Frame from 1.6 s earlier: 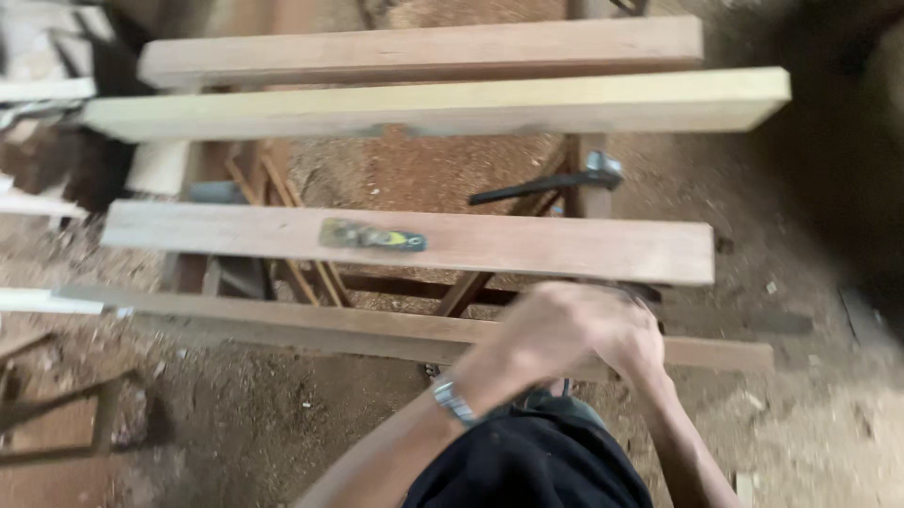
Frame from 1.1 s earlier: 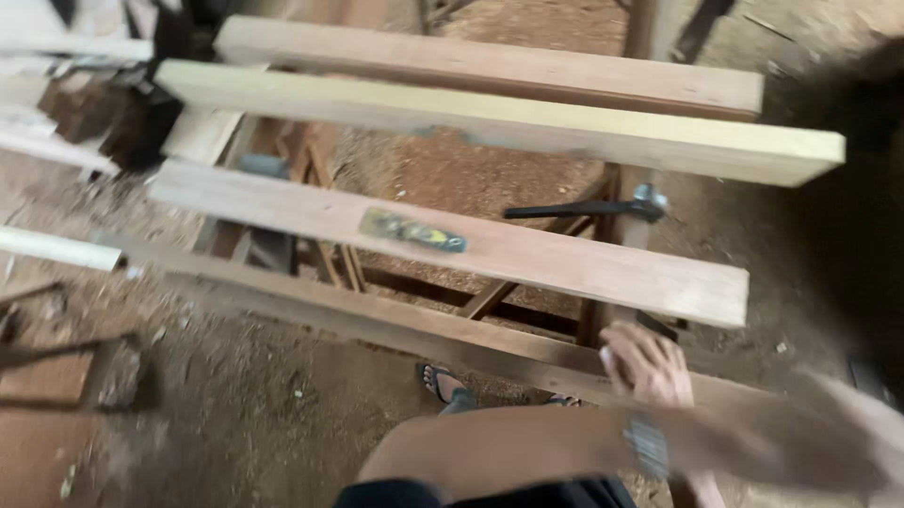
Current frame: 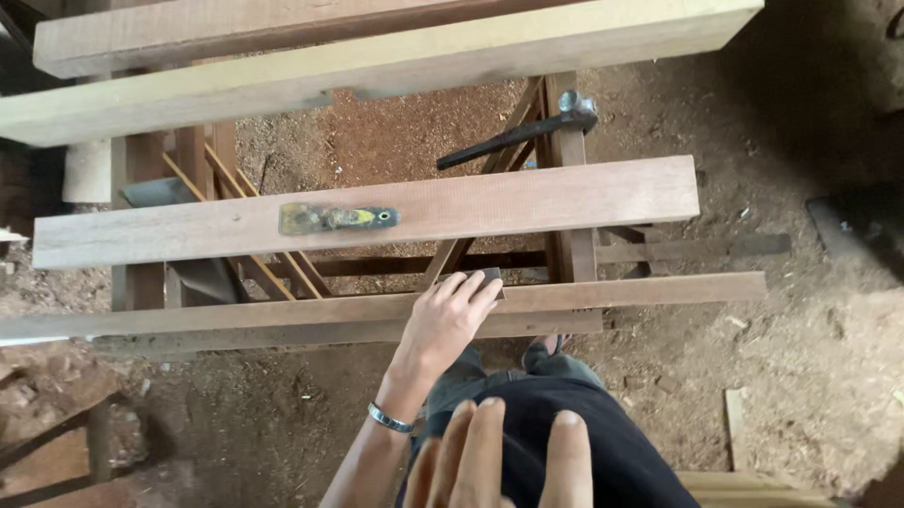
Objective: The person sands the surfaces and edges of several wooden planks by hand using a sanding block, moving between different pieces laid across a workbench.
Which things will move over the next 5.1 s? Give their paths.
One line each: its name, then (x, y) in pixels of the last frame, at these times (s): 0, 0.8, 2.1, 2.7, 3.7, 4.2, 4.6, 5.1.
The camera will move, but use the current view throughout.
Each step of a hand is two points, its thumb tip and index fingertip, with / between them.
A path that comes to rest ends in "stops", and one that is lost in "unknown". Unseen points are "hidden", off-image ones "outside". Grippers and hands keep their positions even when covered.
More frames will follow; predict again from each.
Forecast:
dark sandpaper sanding block: (484, 284) (472, 275) (456, 261) (405, 276) (213, 294) (285, 279) (290, 288) (308, 299)
left hand: (491, 304)/(494, 279) (484, 291)/(477, 278) (485, 268)/(478, 258) (419, 284)/(419, 284) (233, 288)/(229, 284) (301, 302)/(298, 284) (330, 314)/(316, 285) (316, 315)/(312, 300)
right hand: (432, 437)/(410, 400) (554, 304)/(578, 250) (560, 302)/(591, 267) (553, 302)/(583, 273) (576, 289)/(589, 264) (538, 275)/(553, 275) (497, 259)/(520, 258) (487, 266)/(513, 282)

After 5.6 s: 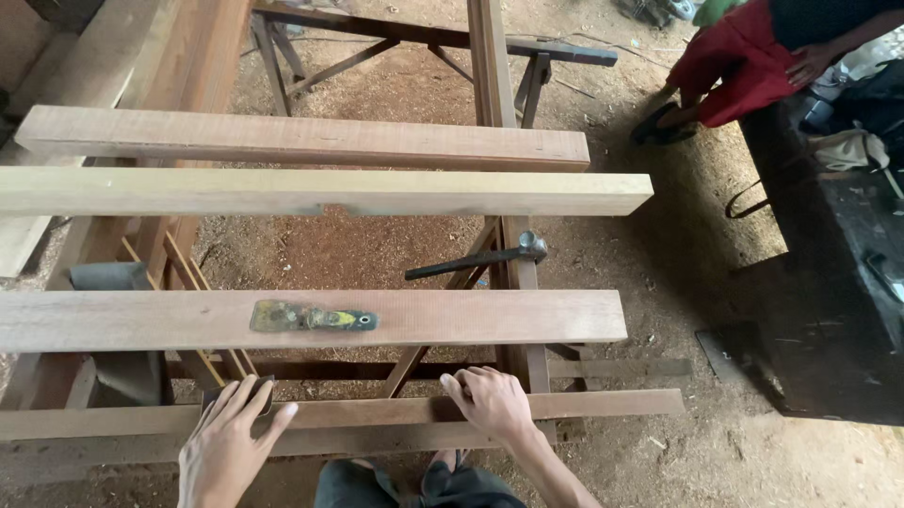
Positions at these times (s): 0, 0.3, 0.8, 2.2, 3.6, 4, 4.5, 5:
dark sandpaper sanding block: (237, 397) (242, 391) (261, 383) (250, 378) (345, 403) (333, 411) (327, 386) (300, 377)
left hand: (286, 410)/(262, 384) (286, 418)/(265, 380) (302, 396)/(290, 376) (242, 355)/(261, 358) (316, 442)/(303, 405) (317, 444)/(302, 396) (330, 395)/(329, 375) (280, 387)/(287, 369)
right hand: (445, 375)/(462, 386) (444, 378)/(461, 388) (376, 378)/(396, 389) (374, 376)/(388, 367) (352, 402)/(363, 399) (334, 424)/(351, 406) (402, 356)/(414, 356) (399, 363)/(414, 363)

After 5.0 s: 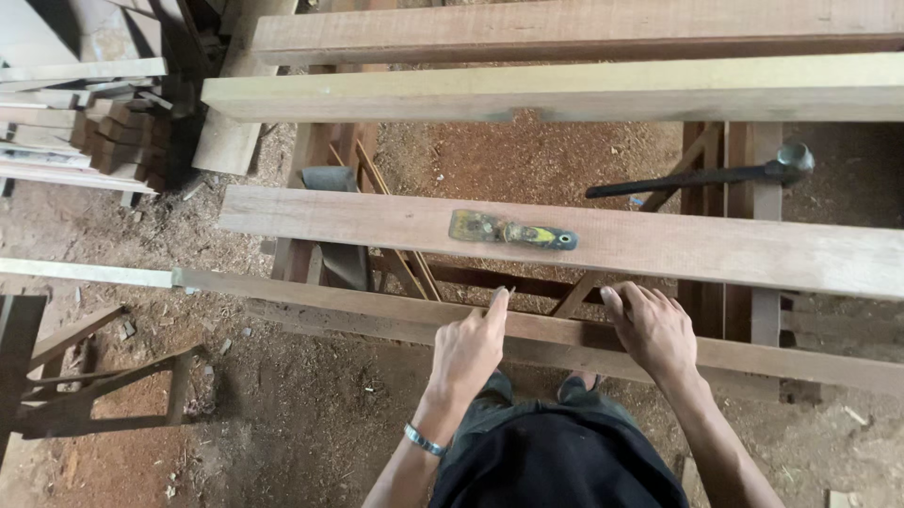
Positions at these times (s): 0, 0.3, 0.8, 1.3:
dark sandpaper sanding block: (504, 298) (452, 292) (410, 284) (392, 287)
left hand: (487, 305)/(490, 288) (438, 302)/(438, 281) (415, 295)/(404, 270) (401, 295)/(373, 272)
right hand: (606, 293)/(618, 294) (605, 294)/(618, 294) (605, 297)/(618, 299) (558, 351)/(588, 323)

